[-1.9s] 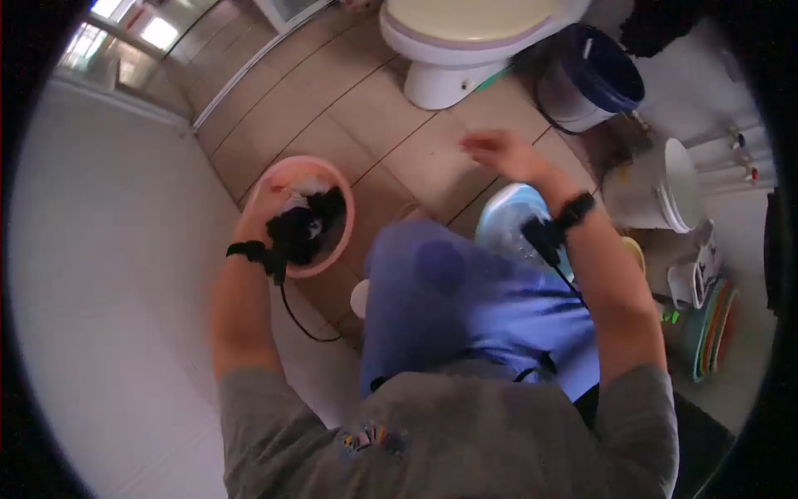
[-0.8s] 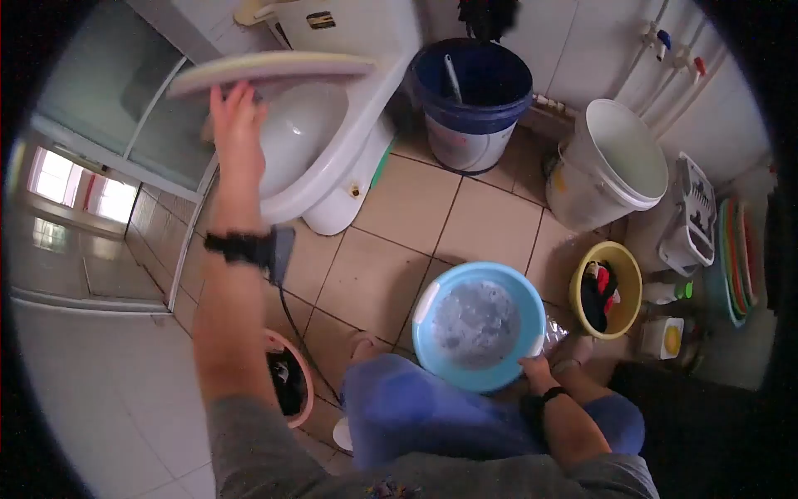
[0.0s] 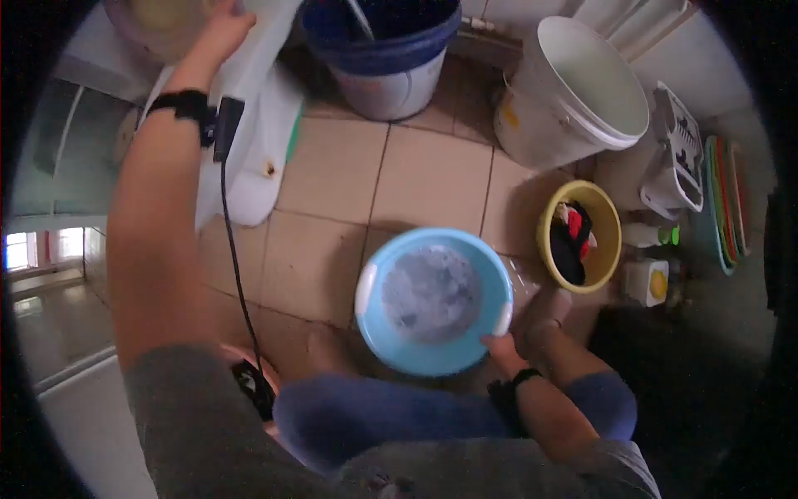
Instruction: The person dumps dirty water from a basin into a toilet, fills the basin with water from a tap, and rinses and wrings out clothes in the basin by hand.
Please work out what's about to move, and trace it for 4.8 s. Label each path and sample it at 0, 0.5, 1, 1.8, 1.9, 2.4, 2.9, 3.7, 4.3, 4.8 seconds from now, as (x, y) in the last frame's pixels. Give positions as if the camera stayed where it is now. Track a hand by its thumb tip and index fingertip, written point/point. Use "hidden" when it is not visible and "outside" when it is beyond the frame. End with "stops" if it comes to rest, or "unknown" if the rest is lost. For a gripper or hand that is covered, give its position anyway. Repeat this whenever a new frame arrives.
light blue plastic basin: (434, 301) (417, 305) (213, 343) (112, 114) (102, 133) (39, 278) hidden (615, 166) (679, 271) (667, 257)
yellow toilet lid with pink seat: (160, 22) (137, 28) (118, 34) stops
left hand: (256, 22)/(240, 2) (349, 329)/(341, 315) (190, 299)/(166, 268) (199, 259)/(207, 236) (235, 300)/(235, 278) (295, 384)/(278, 377) (293, 374)/(285, 369) (439, 362)/(415, 304) (511, 263)/(470, 214) (465, 216)/(429, 168)
right hand: (484, 335)/(489, 333) (488, 315)/(490, 312) (458, 251)/(451, 212) unknown

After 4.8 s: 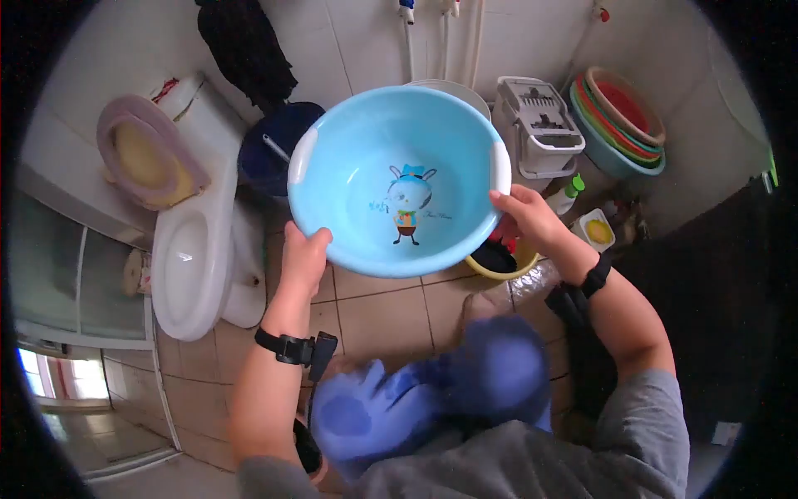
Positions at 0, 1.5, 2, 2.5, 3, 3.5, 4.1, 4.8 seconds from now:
light blue plastic basin: (399, 182) (428, 112) (442, 113) (448, 122) (442, 118) (439, 137) (366, 223) (163, 351)
red tap handle: (472, 3) (472, 3) (472, 3) outside outside stops
left hand: (325, 227)/(313, 218) (355, 144)/(346, 154) (381, 128)/(358, 134) (390, 138)/(368, 140) (388, 133)/(368, 142) (373, 168)/(366, 176) (264, 277)/(287, 288) (106, 354)/(110, 347)
right hand: (495, 187)/(490, 199) (622, 295)/(618, 288) (524, 49)/(521, 39) outside outside (508, 94)/(517, 98) (410, 132)/(404, 140) (274, 360)/(279, 361)

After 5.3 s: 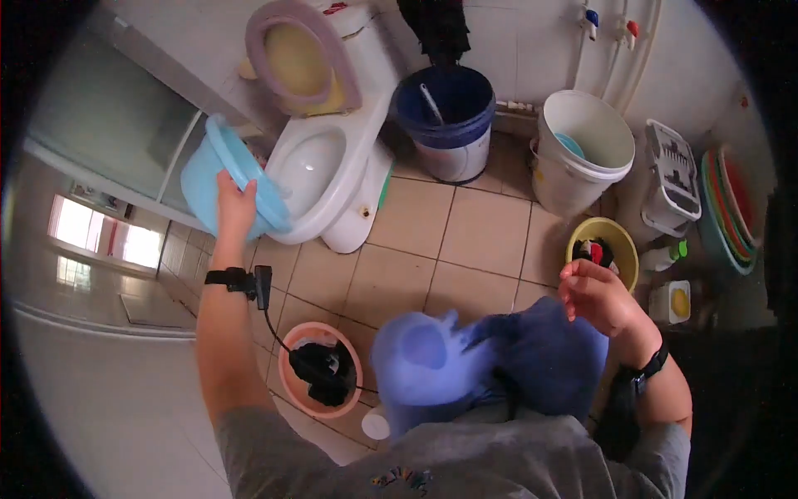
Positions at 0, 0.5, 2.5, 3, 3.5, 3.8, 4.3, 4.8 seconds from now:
light blue plastic basin: (233, 181) (327, 108) (593, 125) stops
white garment: hidden hidden hidden (295, 351) (295, 351) (295, 351) (312, 343) (256, 345)
bunch of dark clothes: (323, 371) (323, 371) (323, 371) (307, 376) (306, 366) (317, 378) (330, 384) (330, 384)
left hand: (252, 177)/(235, 168) (340, 158)/(329, 135) (351, 412)/(347, 406) (334, 395)/(326, 388) (300, 361)/(286, 356) (332, 392)/(333, 387) (332, 335)/(326, 332) (257, 342)/(241, 341)
right hand: (571, 275)/(566, 273) (618, 243)/(615, 242) (656, 260)/(655, 248) (596, 375)/(594, 360) (543, 349)/(544, 341) (498, 330)/(503, 323) (513, 328)/(516, 322) (520, 334)/(518, 328)

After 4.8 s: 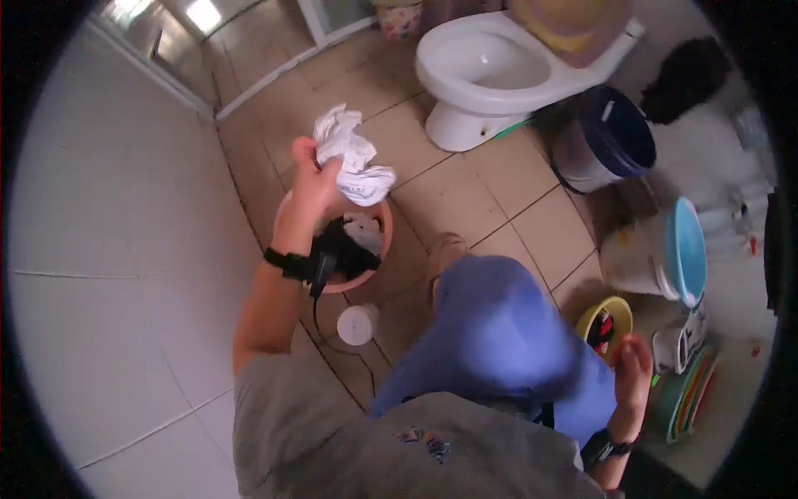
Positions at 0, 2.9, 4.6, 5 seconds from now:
white garment: (350, 155) (762, 269) (750, 264) (707, 255)

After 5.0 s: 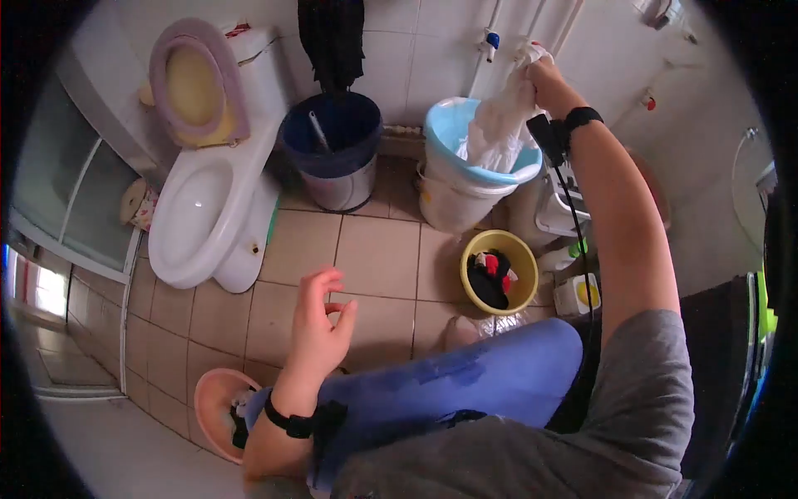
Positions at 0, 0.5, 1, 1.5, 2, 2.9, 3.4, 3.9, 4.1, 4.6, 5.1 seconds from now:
white garment: (501, 122) (475, 150) stops
left hand: (351, 302)/(338, 273) (361, 301)/(356, 272) (387, 299)/(394, 283) (402, 297)/(412, 279) (401, 282)/(401, 266) unknown
right hand: (520, 51)/(516, 52) (514, 157)/(517, 154) (433, 289)/(428, 279) (404, 284)/(398, 278) (400, 272)/(390, 258) (382, 316)/(374, 298) (378, 321)/(371, 304) unknown

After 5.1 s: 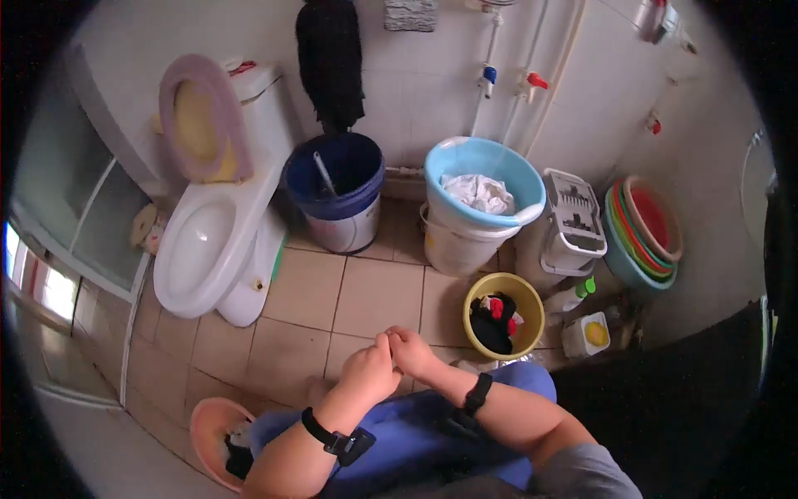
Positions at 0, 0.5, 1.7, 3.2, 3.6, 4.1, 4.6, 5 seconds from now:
left hand: (397, 364)/(383, 341) (390, 354)/(381, 339) (387, 352)/(381, 336) (389, 352)/(380, 336) (391, 350)/(383, 333) (394, 351)/(385, 330) stops
right hand: (388, 330)/(382, 335) (390, 324)/(385, 329) (389, 321)/(386, 323) (388, 323)/(387, 327) (391, 318)/(386, 324) stops

